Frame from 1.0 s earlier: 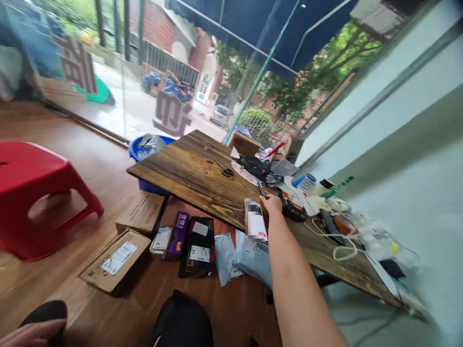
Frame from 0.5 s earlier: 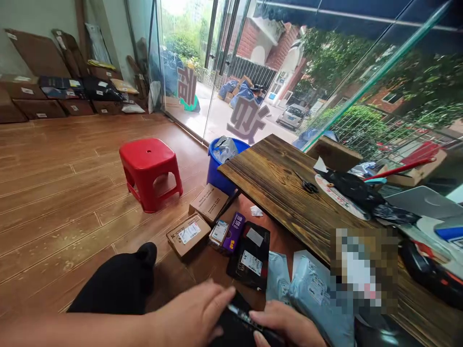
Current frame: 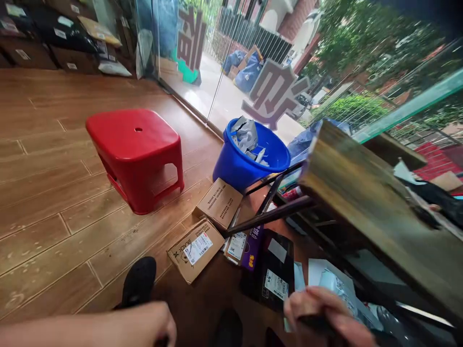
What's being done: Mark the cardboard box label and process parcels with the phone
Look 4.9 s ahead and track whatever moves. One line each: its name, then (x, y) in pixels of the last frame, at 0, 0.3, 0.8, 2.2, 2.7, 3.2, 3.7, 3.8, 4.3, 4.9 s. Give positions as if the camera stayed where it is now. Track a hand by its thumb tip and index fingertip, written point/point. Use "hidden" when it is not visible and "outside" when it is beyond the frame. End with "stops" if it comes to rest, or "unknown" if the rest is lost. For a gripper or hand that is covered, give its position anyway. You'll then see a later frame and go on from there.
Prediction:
black marker pen: (315, 324) (206, 262) (204, 272) (203, 274) (204, 273) (204, 274) stops
left hand: (159, 328)/(163, 313) (184, 244)/(179, 239) (180, 262)/(173, 257) (182, 263)/(173, 260) stops
right hand: (273, 273)/(254, 262) (203, 249)/(203, 250) (201, 259)/(200, 261) (201, 258)/(198, 265) (202, 259)/(199, 265) (203, 259)/(200, 265) (203, 260)/(200, 267) stops

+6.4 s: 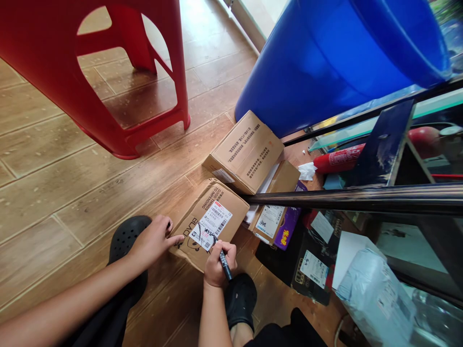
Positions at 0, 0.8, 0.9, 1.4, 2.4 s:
left hand: (184, 235)/(170, 234) (184, 235)/(170, 234) (184, 235)/(170, 234) (183, 234)/(170, 233) (191, 259)/(208, 241)
right hand: (221, 242)/(217, 250) (219, 245)/(215, 254) (219, 245)/(215, 254) (219, 243)/(217, 250) (223, 256)/(221, 269)

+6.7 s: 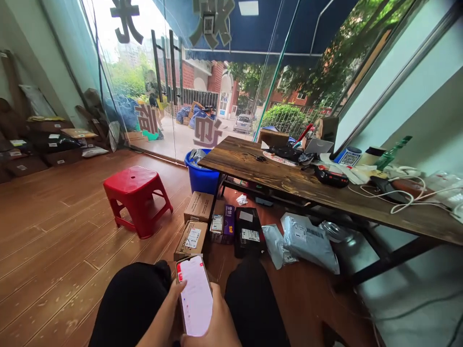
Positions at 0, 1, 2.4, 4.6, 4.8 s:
smartphone: (195, 296) (207, 299) (204, 303) hidden (210, 301)
left hand: (193, 277)/(194, 281) (194, 342)/(205, 274) (188, 337)/(195, 279) unknown
right hand: (190, 338)/(198, 292) (218, 289)/(205, 285) (204, 303)/(203, 286) unknown

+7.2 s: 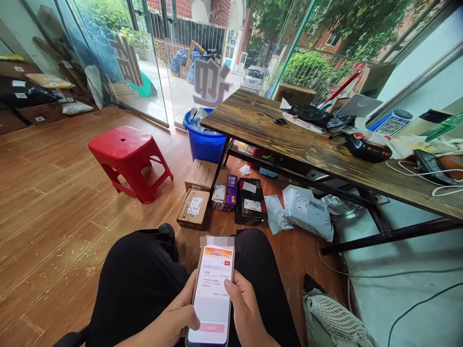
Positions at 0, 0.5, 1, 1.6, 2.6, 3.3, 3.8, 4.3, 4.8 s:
left hand: (193, 327)/(211, 266) (193, 326)/(214, 266) (193, 327)/(214, 265) (192, 328)/(215, 266) (193, 326)/(213, 266) (194, 325)/(206, 262) (187, 341)/(209, 262) (192, 340)/(211, 261) (195, 342)/(203, 263)
right hand: (224, 277)/(210, 274) (224, 277)/(210, 274) (224, 276)/(209, 275) (224, 279)/(210, 273) (224, 278)/(210, 274) (224, 280)/(210, 274) (234, 274)/(217, 269) (230, 269)/(216, 274) (239, 262)/(225, 272)

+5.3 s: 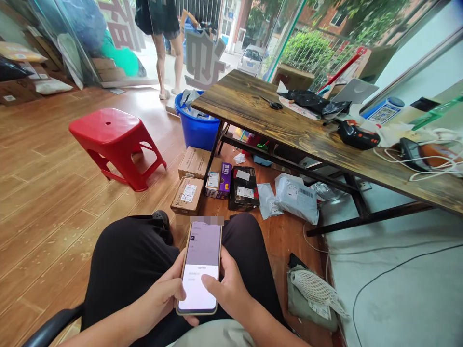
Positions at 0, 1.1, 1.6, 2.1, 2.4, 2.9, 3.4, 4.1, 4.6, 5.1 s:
right hand: (201, 274)/(200, 252) (210, 262)/(202, 249) (211, 261)/(200, 253) (220, 250)/(203, 249) (205, 269)/(200, 254) (200, 278)/(199, 256) (203, 272)/(199, 253) (217, 250)/(201, 259) (200, 272)/(198, 255) (209, 262)/(200, 260)

